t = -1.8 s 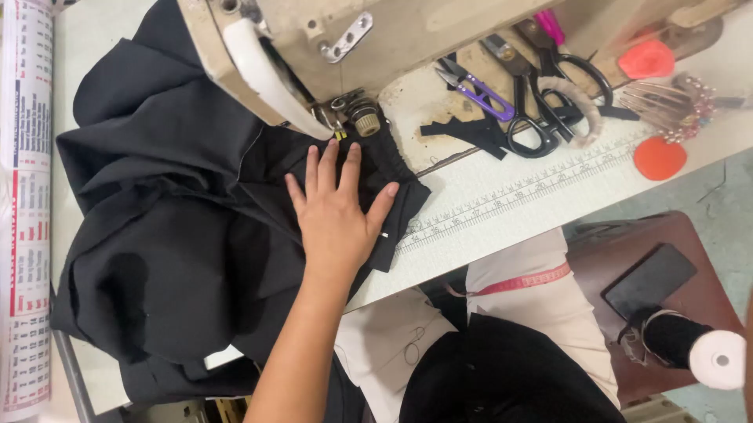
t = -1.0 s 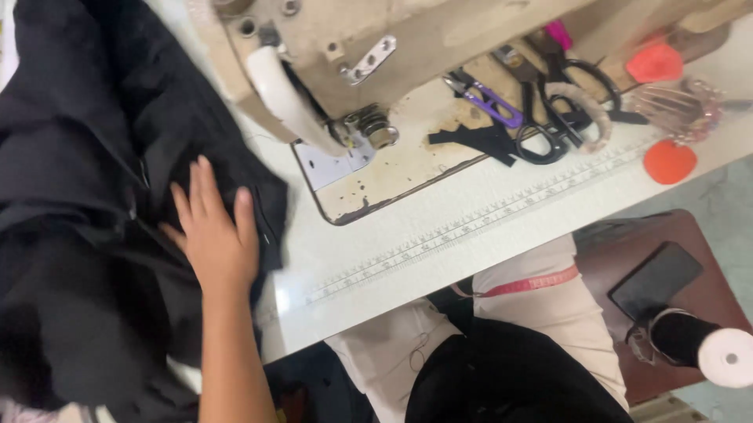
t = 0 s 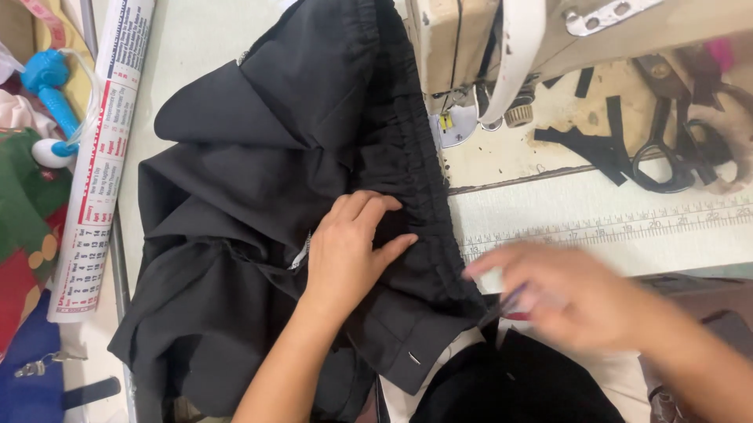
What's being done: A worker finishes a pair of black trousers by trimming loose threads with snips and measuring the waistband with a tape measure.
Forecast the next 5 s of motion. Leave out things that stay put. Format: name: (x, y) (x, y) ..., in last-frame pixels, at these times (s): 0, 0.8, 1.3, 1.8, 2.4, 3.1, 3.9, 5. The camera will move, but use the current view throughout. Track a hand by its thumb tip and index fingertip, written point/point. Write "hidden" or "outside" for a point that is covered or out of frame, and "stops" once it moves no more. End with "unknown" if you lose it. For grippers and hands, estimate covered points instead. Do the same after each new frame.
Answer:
black trousers: (294, 223) (310, 190) (310, 190) (310, 190) (290, 210) (293, 199) (293, 197) (288, 214)
purple thread snips: (506, 304) (487, 331) (478, 275) (463, 296) (459, 298) (457, 303) (488, 233) (445, 232)
left hand: (412, 239)/(396, 209) (437, 195)/(437, 201) (427, 174)/(432, 173) (413, 183)/(420, 174) (424, 233)/(428, 226) (436, 237)/(440, 220) (434, 222)/(441, 209) (388, 172)/(386, 203)
right hand: (529, 283)/(520, 291) (503, 328)/(489, 324) (494, 270)/(474, 274) (456, 303)/(445, 271) (454, 310)/(442, 274) (451, 314)/(436, 278) (485, 246)/(489, 225) (438, 251)/(453, 224)

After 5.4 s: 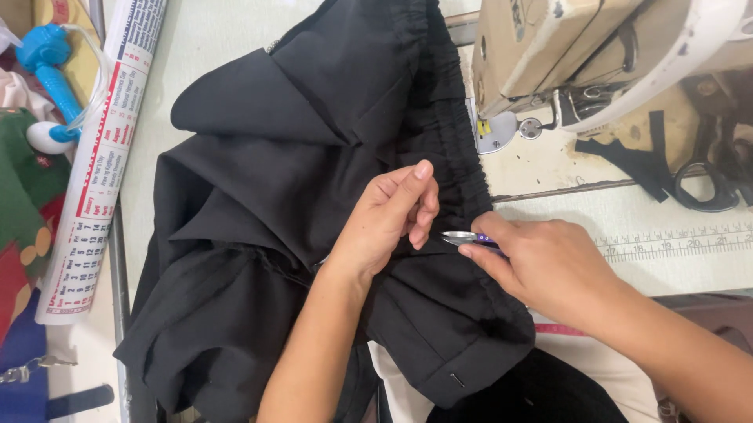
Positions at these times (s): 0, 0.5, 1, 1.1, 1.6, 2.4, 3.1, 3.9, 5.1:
black trousers: (318, 217) (318, 217) (289, 210) (269, 210) (281, 207) (283, 203) (282, 208) stops
purple thread snips: (475, 240) (571, 197) (575, 186) (540, 228) (414, 277) (396, 248) (376, 219) (408, 232) (392, 238)
left hand: (429, 165)/(429, 209) (315, 269)/(288, 187) (428, 305)/(428, 263) (343, 266)/(347, 241) (271, 249)/(301, 221) (288, 252)/(321, 219) (297, 263)/(330, 226) (315, 274)/(352, 239) (321, 279)/(354, 240)
right hand: (467, 253)/(486, 236) (570, 205)/(554, 202) (555, 203)/(549, 198) (524, 221)/(518, 223) (398, 251)/(384, 271) (362, 262)/(372, 219) (378, 208)/(371, 198) (406, 242)/(405, 213) (395, 242)/(394, 219)

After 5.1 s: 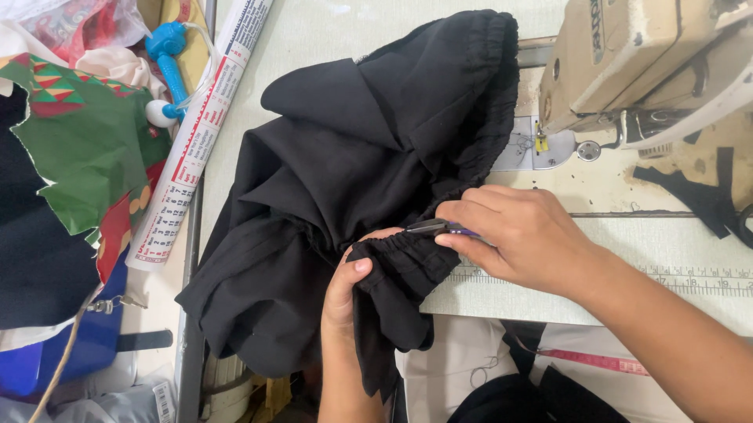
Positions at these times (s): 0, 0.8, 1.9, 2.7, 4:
black trousers: (335, 200) (332, 198) (266, 142) (279, 154) (324, 200)
purple thread snips: (445, 229) (465, 230) (686, 179) stops
left hand: (370, 262)/(402, 233) (364, 261)/(401, 233) (283, 103)/(296, 77) (302, 145)/(332, 123) (432, 144)/(439, 118)
right hand: (443, 236)/(445, 217) (457, 243)/(455, 215) (475, 222)/(494, 161) (390, 174)/(403, 172) (479, 326)/(466, 289)

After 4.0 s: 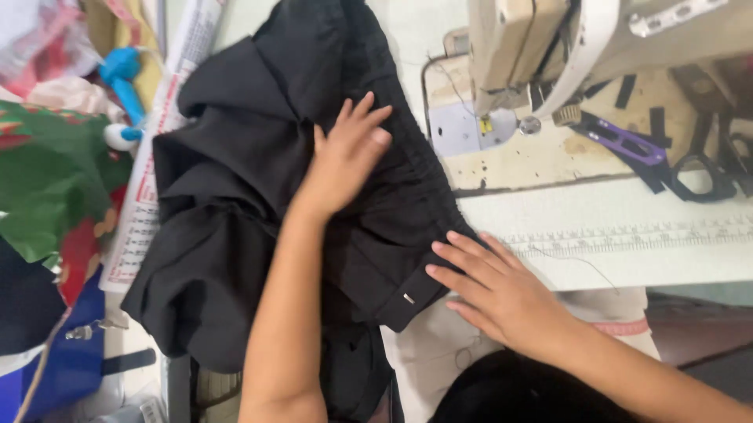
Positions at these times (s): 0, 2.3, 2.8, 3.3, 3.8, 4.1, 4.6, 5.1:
black trousers: (282, 194) (67, 25) (250, 215) (266, 132) (258, 145) (273, 156) (270, 161) (287, 176)
right hand: (448, 300)/(429, 265) (378, 146)/(333, 91) (444, 298)/(403, 267) (417, 249)/(383, 213) (356, 268)/(353, 211) (388, 393)/(346, 301) (414, 205)/(377, 180) (460, 335)/(431, 267)

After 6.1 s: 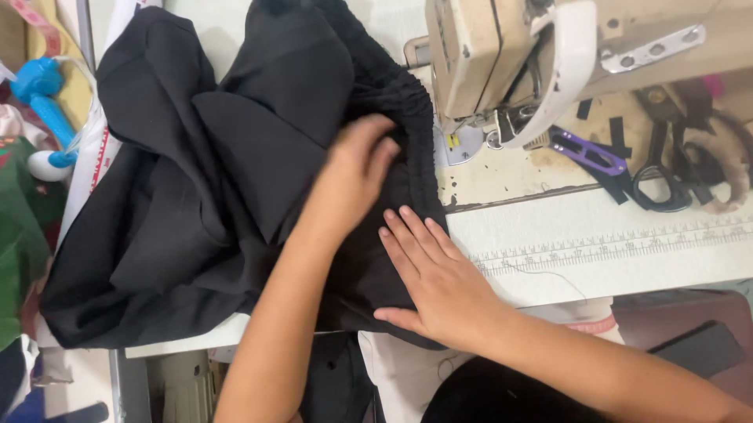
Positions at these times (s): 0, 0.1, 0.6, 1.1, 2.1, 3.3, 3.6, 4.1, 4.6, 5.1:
black trousers: (241, 182) (246, 185) (242, 184) (241, 193) (248, 190) (261, 199) stops
narrow black fabric strip: (562, 107) (562, 107) (562, 107) (562, 107) (562, 107) (457, 255) (440, 251) (447, 260) (458, 270) (437, 269)
left hand: (396, 150)/(403, 131) (372, 121)/(379, 108) (365, 177)/(360, 93) (334, 159)/(348, 144) (448, 298)/(437, 256) (451, 319)/(442, 308) (388, 274)/(389, 256) (401, 263)/(418, 258) (425, 313)/(417, 269) (418, 346)/(419, 320)
right hand: (374, 315)/(382, 233) (374, 318)/(383, 236) (371, 260)/(376, 197) (376, 276)/(389, 171) (632, 86)/(631, 96) (435, 255)/(434, 252) (436, 252)/(432, 247) (449, 257)/(448, 254) (440, 265)/(443, 261) (442, 262)/(442, 262)

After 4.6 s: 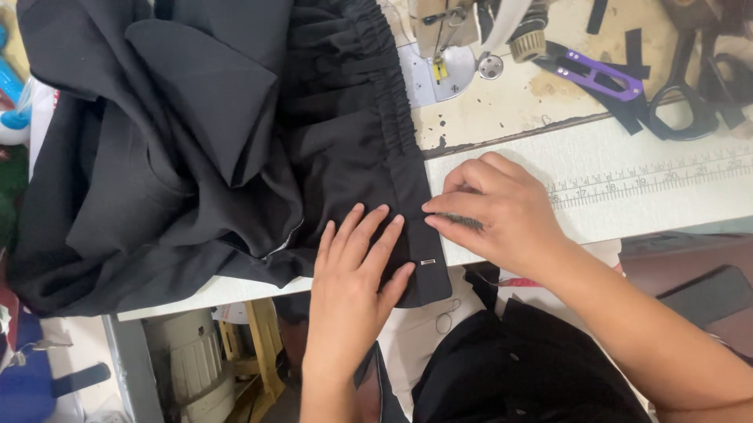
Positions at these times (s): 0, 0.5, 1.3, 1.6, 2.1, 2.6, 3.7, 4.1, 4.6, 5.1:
pink tape measure: (515, 282) (515, 282) (515, 282) (515, 282) (489, 308) (466, 331) (551, 406) (392, 358) (458, 289) (447, 305)
narrow black fabric strip: (445, 216) (423, 217) (469, 165) stops
left hand: (410, 263)/(400, 218) (405, 298)/(405, 272) (414, 283)/(416, 262) (417, 270)/(424, 258) (500, 301)/(511, 274) (452, 353)/(451, 355) outside/(608, 365) (154, 304)/(108, 173) (388, 229)/(396, 205) (383, 235)/(391, 217)
right hand: (426, 212)/(428, 207) (428, 209)/(428, 209) (657, 132)/(654, 114) (532, 196)/(528, 175) (487, 253)/(476, 223) (517, 319)/(499, 313) outside (510, 406)/outside outside (741, 199)/(748, 194)

